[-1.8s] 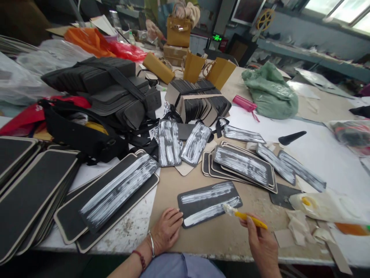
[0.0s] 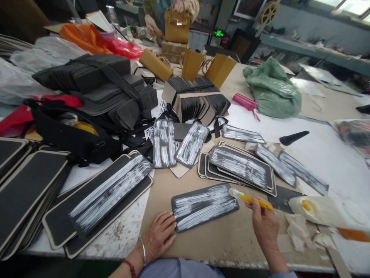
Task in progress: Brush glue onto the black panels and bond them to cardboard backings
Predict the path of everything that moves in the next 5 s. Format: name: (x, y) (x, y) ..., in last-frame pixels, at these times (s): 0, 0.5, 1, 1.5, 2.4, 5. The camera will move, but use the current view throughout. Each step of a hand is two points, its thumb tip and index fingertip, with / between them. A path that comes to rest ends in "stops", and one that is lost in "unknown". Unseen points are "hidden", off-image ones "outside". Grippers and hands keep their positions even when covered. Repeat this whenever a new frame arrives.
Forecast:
yellow-handled glue brush: (251, 200) (225, 200) (259, 197) (267, 217) hidden hidden
black rectangular panel: (205, 206) (205, 206) (205, 206) (205, 206) (206, 205) (106, 164)
left hand: (174, 232)/(178, 226) (175, 232)/(179, 227) (176, 232)/(180, 227) (174, 232)/(178, 228) (171, 214)/(173, 213) (30, 216)/(35, 216)
right hand: (255, 200)/(254, 198) (232, 199)/(229, 197) (264, 197)/(260, 197) (270, 215)/(271, 218) unknown

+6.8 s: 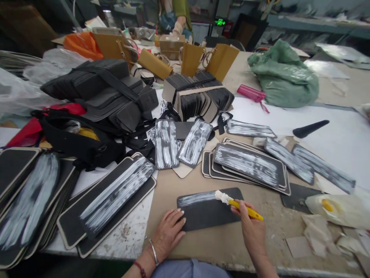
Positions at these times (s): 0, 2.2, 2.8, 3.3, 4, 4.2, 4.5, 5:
yellow-handled glue brush: (238, 205) (261, 230) (223, 220) (271, 208) (233, 212) (227, 217) (227, 221) (224, 222)
left hand: (183, 229)/(186, 221) (178, 222)/(185, 217) (179, 224)/(184, 220) (179, 222)/(185, 219) (174, 225)/(185, 219) (175, 226)/(184, 218) (175, 226)/(183, 220) (159, 231)/(168, 225)
right hand: (240, 202)/(239, 203) (255, 231)/(252, 225) (226, 219)/(225, 216) (271, 207)/(269, 205) (234, 215)/(229, 206) (226, 222)/(223, 213) (224, 229)/(222, 219) (222, 229)/(221, 220)

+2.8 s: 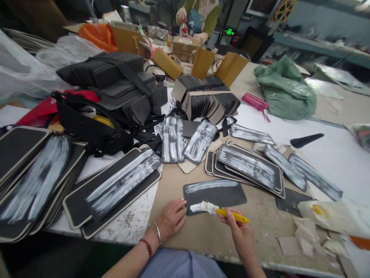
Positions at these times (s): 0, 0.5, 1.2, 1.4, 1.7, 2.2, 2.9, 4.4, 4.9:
yellow-handled glue brush: (225, 213) (269, 206) (235, 206) (231, 209) (232, 212) (228, 213) (194, 215) (244, 208) (244, 208)
black rectangular panel: (214, 196) (214, 196) (214, 196) (214, 196) (214, 196) (214, 196) (214, 196) (199, 202) (200, 201)
left hand: (183, 215)/(188, 211) (183, 213)/(188, 211) (178, 215)/(188, 211) (178, 216)/(187, 210) (179, 216)/(186, 211) (165, 219)/(173, 213) (159, 223)/(167, 219) (167, 217)/(163, 206) (166, 213)/(164, 210)
right hand: (228, 211)/(226, 211) (269, 204)/(267, 204) (235, 209)/(232, 201) (230, 214)/(227, 206) (229, 218)/(227, 209) (226, 219)/(225, 211) (193, 215)/(191, 214) (246, 206)/(243, 207) (246, 208)/(243, 208)

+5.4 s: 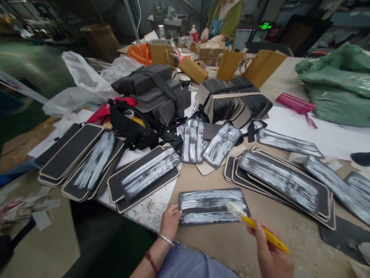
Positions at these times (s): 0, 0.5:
yellow-handled glue brush: (257, 227) (190, 210)
black rectangular panel: (213, 207) (206, 209)
right hand: (255, 226)/(253, 223) (191, 213)/(189, 209)

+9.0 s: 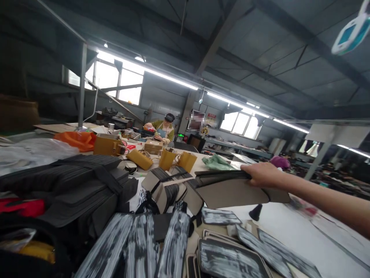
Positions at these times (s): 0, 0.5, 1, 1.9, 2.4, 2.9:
stack of cardboard backings: (240, 188) outside outside outside outside outside
right hand: (250, 180)/(245, 173) outside/(353, 240) outside outside outside outside

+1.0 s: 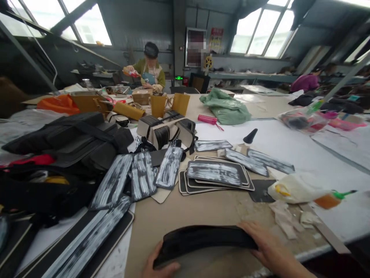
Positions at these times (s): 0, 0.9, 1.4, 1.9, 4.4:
black rectangular panel: (214, 171) (214, 171) (214, 171) (214, 171) (233, 226)
stack of cardboard backings: (207, 249) (207, 242) (218, 231) (221, 230) (215, 250)
right hand: (256, 249)/(237, 228) (241, 237)/(237, 221) (247, 226)/(244, 216) (248, 196)/(250, 201) (273, 216)/(278, 224)

